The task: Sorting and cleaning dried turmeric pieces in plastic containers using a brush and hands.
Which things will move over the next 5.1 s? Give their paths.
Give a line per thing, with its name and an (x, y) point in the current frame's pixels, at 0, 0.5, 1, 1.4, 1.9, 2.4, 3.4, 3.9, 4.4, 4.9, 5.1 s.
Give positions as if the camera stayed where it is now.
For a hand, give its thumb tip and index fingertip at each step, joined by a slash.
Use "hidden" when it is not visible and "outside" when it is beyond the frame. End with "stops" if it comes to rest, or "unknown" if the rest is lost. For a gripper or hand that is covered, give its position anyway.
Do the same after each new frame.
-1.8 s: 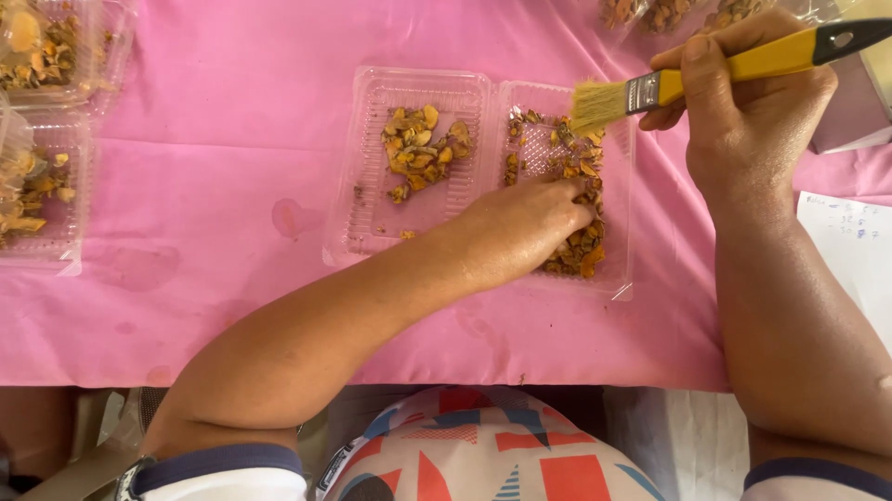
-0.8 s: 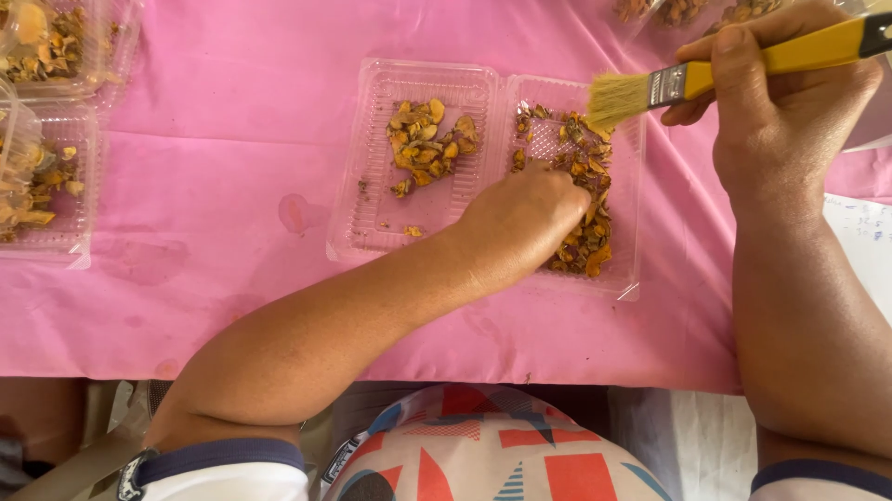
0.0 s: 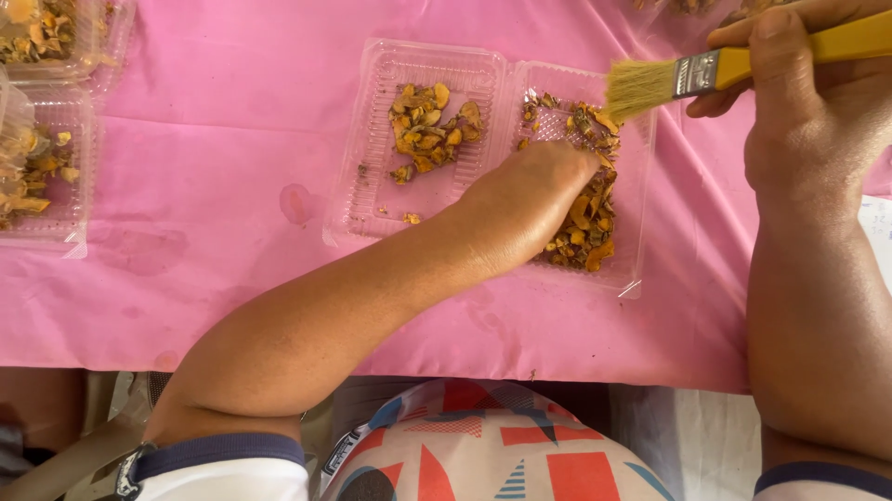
yellow-handled paintbrush: (753, 64) (735, 88) (746, 70) (716, 104) (701, 147) (734, 99) (728, 92) (709, 131) (728, 81) (721, 86) (718, 88)
small pinch of dried turmeric pieces: hidden (585, 137) (580, 131) (577, 122) (580, 111) (587, 128) (585, 119) (582, 111) hidden hidden hidden
left hand: (533, 197)/(557, 205) (580, 157)/(588, 104) (575, 146)/(575, 89) (581, 129)/(565, 87) (578, 117)/(562, 84) (591, 137)/(578, 93) (583, 125)/(570, 74) (576, 116)/(562, 83) (417, 119)/(490, 87) (505, 145)/(527, 161) (526, 216)/(535, 237)
right hand: (774, 5)/(724, 36) (750, 31)/(723, 61) (788, 12)/(724, 51) (734, 39)/(707, 82) (704, 83)/(699, 128) (772, 32)/(757, 55) (747, 25)/(735, 51) (695, 81)/(704, 94) (734, 25)/(714, 62) (724, 30)/(700, 67) (713, 38)/(695, 70)

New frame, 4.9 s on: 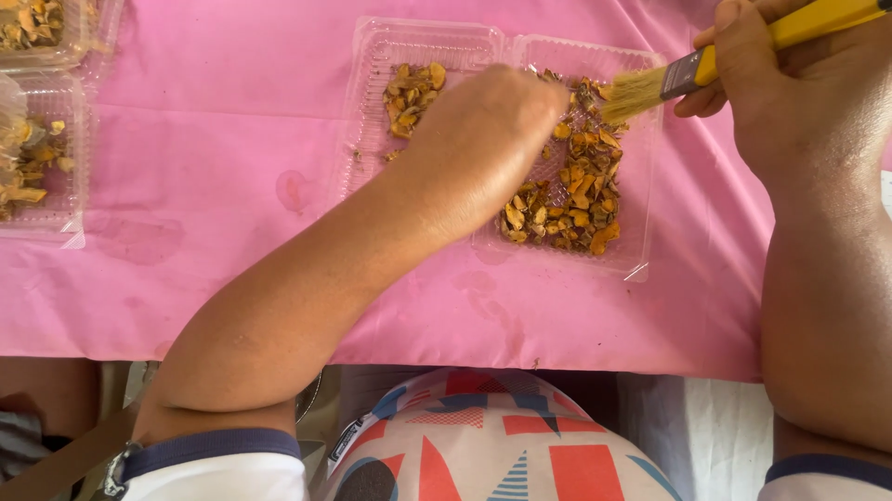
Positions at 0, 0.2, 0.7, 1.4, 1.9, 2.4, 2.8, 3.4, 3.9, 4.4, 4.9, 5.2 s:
yellow-handled paintbrush: (730, 57) (727, 59) (729, 59) (725, 61) (726, 61) (747, 55) (743, 57) (801, 15) (776, 64) (767, 62) (823, 36) (824, 37)
bunch of dried turmeric slices: hidden hidden hidden hidden hidden (599, 129) (565, 122) (569, 114) (562, 94) (567, 86) (588, 95) (579, 87)
left hand: (501, 128)/(524, 144) (524, 201)/(533, 223) (520, 218)/(540, 233) (547, 174)/(567, 182) (554, 170)/(574, 179) (578, 141)/(597, 151) (573, 130)/(580, 129) (583, 114)/(582, 111) (566, 92)/(560, 79) (570, 75)/(566, 65) (592, 120)/(599, 102) (593, 93)/(587, 75)
right hand: outside/(708, 38) (722, 4)/(703, 40) (705, 7)/(703, 50) (701, 16)/(695, 56) (699, 17)/(703, 52) (729, 6)/(739, 31) (715, 10)/(728, 43) outside outside/(782, 31) (741, 9)/(758, 41) outside/(855, 9) outside

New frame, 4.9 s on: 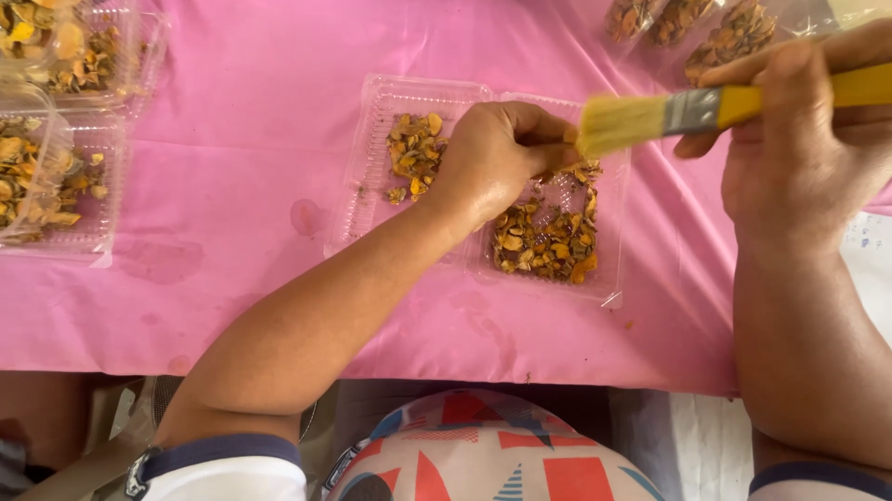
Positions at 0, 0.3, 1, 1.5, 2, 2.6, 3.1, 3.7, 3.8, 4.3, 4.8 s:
yellow-handled paintbrush: (746, 103) (746, 104) (660, 110) (597, 147) (626, 161) (631, 165) (691, 109) (691, 103) (692, 104) (741, 92) (712, 116)
open clear plastic clamshell container of turmeric: (482, 182) (482, 182) (482, 182) (488, 176) (496, 179) (496, 181) (504, 185) (499, 195) stops
bunch of dried turmeric slices: (570, 142) (563, 135) (457, 141) (451, 172) (451, 172) (451, 172) (451, 172) (451, 172) (451, 172) hidden hidden
left hand: (575, 162)/(579, 148) (575, 141)/(569, 126) (417, 164)/(429, 144) (498, 282)/(515, 273) (516, 267)/(518, 285) (514, 281)/(530, 275) (530, 277)/(532, 284) (545, 203)/(565, 204) (564, 202)/(570, 188) (560, 157)/(561, 152) (559, 155)/(557, 145)
right hand: (761, 59)/(766, 84) (800, 64)/(770, 72) (617, 100)/(634, 99) (572, 165)/(571, 141) (591, 171)/(586, 160) (599, 174)/(590, 169) (669, 99)/(663, 104) (658, 95)/(654, 105) (665, 100)/(650, 104) (744, 63)/(714, 74) (722, 82)/(702, 96)

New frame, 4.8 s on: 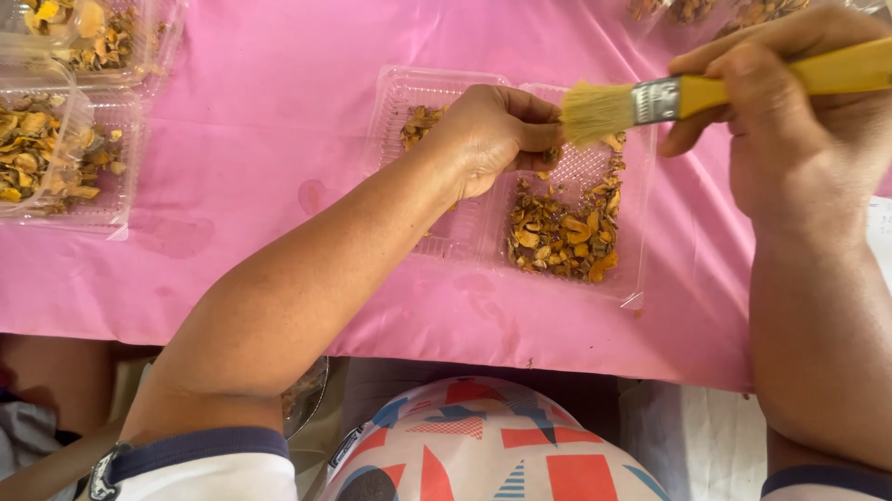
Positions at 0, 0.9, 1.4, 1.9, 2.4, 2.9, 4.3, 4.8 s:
yellow-handled paintbrush: (725, 89) (745, 89) (711, 96) (698, 100) (685, 101) (687, 100) (643, 123) (598, 130)
open clear plastic clamshell container of turmeric: (502, 178) (502, 178) (502, 178) (502, 178) (502, 178) (502, 178) (489, 176) (485, 170)
small pinch of dried turmeric pieces: (555, 146) (567, 154) (474, 154) hidden hidden hidden hidden hidden
left hand: (567, 136)/(566, 125) (573, 145)/(573, 134) (499, 135)/(504, 125) (413, 145)/(447, 149) (485, 159)/(496, 180) (501, 196)/(501, 181) (518, 279)/(532, 280) (523, 273)/(533, 276)
right hand: (736, 51)/(715, 68) (786, 44)/(753, 70) (685, 70)/(680, 96) (673, 82)/(669, 104) (665, 91)/(663, 111) (670, 92)/(661, 111) (609, 133)/(610, 113) (584, 149)/(567, 129)

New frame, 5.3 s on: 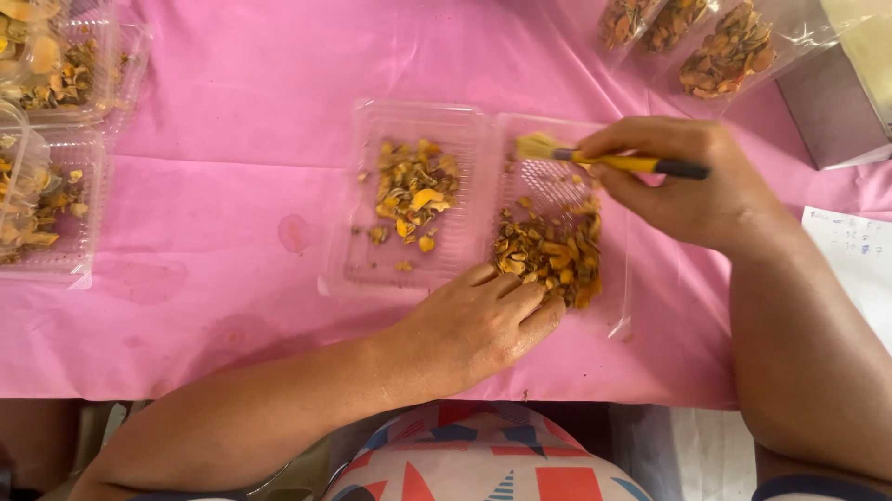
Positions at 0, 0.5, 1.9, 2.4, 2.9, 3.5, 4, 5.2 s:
yellow-handled paintbrush: (610, 159) (682, 153) (613, 179) (620, 160) (646, 178) (647, 161) (648, 154) (589, 188)
left hand: (514, 312)/(546, 305) (535, 303)/(546, 299) (555, 315)/(580, 297) (555, 312)/(581, 302) (551, 317)/(577, 306) (540, 312)/(571, 310) (545, 318)/(578, 308) (545, 324)/(568, 317)
right hand: (594, 175)/(579, 156) (644, 154)/(653, 153) (591, 189)/(571, 184) (594, 170)/(582, 162) (601, 190)/(594, 181) (627, 159)/(623, 173) (605, 144)/(608, 142) (574, 197)/(555, 181)

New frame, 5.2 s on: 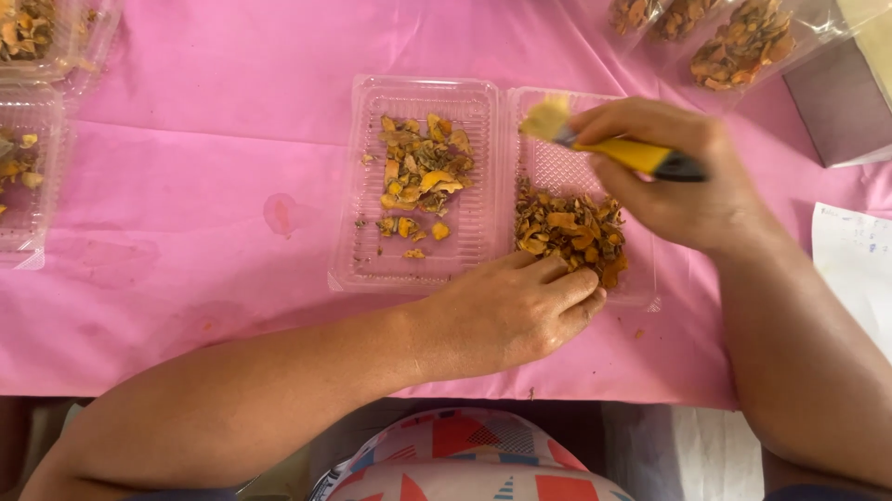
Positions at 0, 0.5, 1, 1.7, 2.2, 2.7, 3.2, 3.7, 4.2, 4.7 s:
yellow-handled paintbrush: (613, 146) (628, 136) (679, 112) (656, 101) (656, 120) (665, 100) (658, 116) (660, 158) (678, 99) (674, 88)
left hand: (567, 302)/(592, 291) (575, 311)/(593, 303) (576, 311)/(592, 306) (582, 318)/(596, 307) (587, 328)/(599, 307) (589, 324)/(604, 310) (581, 314)/(607, 298) (580, 314)/(602, 299) (570, 293)/(591, 267) (561, 233)/(561, 247)
right hand: (596, 158)/(576, 140) (588, 151)/(593, 101) (641, 120)/(666, 42) (628, 110)/(619, 96) (631, 119)/(645, 72) (649, 92)/(644, 74) (644, 113)/(639, 83) (631, 153)/(614, 124) (691, 74)/(662, 96) (643, 83)/(638, 77)

